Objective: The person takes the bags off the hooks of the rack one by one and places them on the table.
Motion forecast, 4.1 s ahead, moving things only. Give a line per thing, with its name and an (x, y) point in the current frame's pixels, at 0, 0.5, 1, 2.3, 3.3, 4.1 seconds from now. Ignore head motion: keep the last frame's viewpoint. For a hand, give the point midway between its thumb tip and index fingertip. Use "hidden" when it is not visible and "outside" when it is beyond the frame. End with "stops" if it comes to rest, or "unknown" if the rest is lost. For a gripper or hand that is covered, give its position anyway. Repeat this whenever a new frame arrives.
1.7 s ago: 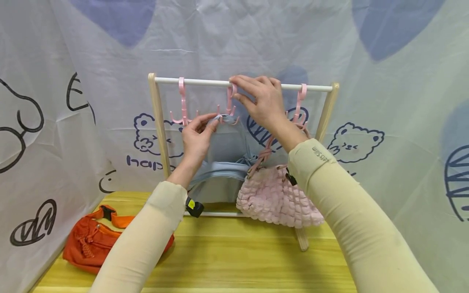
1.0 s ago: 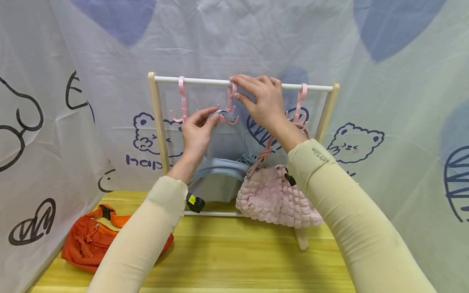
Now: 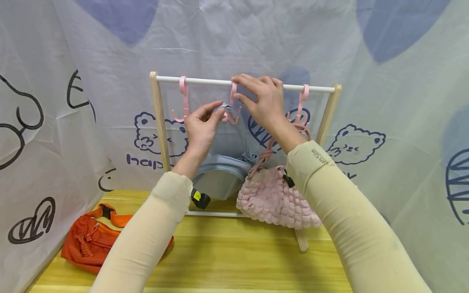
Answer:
light blue fabric handbag: (220, 175) (221, 175) (222, 177) (221, 182) (214, 190) (204, 197)
left hand: (222, 108) (224, 107) (226, 110) (224, 117) (208, 122) (185, 131)

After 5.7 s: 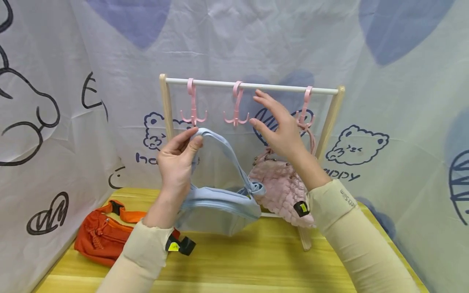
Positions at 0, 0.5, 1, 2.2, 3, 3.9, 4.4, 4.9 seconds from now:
light blue fabric handbag: (218, 210) (227, 213) (234, 217) (237, 233) (242, 238) (243, 238) (241, 240) (236, 242)
left hand: (200, 134) (209, 138) (214, 141) (216, 150) (220, 167) (223, 190) (221, 191) (217, 192)
right hand: (251, 112) (263, 143) (265, 174) (264, 205) (270, 204) (271, 203) (266, 204) (259, 203)

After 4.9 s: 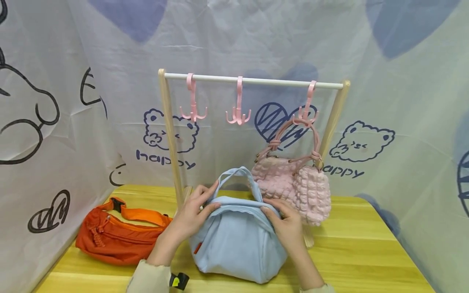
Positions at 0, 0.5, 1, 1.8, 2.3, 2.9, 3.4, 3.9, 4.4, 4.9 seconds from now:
light blue fabric handbag: (237, 240) (237, 245) (236, 245) (236, 243) (234, 243) (234, 245) (238, 246) (248, 246) stops
left hand: (218, 190) (214, 189) (215, 189) (215, 195) (213, 198) (210, 197) (208, 198) (210, 195) (224, 186) (241, 168)
right hand: (261, 201) (255, 199) (253, 201) (250, 205) (248, 207) (249, 205) (254, 206) (261, 203) (272, 188) (289, 164)

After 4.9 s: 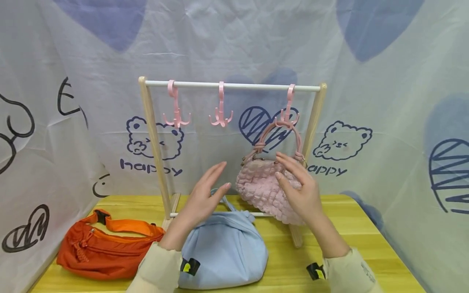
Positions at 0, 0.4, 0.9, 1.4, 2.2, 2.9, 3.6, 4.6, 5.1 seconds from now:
left hand: (227, 171) (239, 157) (255, 143) (260, 127) (272, 124) (272, 126) (272, 123) (272, 119) (273, 116)
right hand: (273, 165) (284, 136) (294, 102) (288, 91) stops

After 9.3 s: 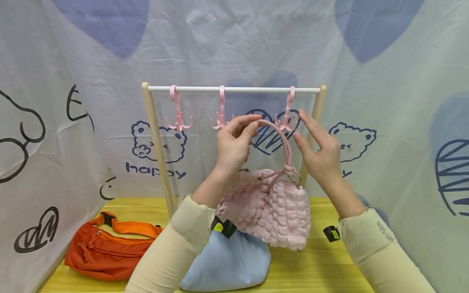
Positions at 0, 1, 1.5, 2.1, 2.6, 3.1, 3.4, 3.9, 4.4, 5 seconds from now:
pink quilted handbag: (266, 208) (261, 209) (259, 211) (259, 215) (260, 216) (261, 217) (262, 218) (262, 219) (263, 219) (267, 220)
left hand: (256, 122) (249, 125) (247, 127) (245, 134) (245, 144) (237, 152) (227, 166) (219, 182) (221, 184) (228, 183)
right hand: (292, 126) (279, 178) (277, 181) (283, 180) (290, 176) (292, 175) (293, 176) (293, 177) (296, 178) (303, 177)

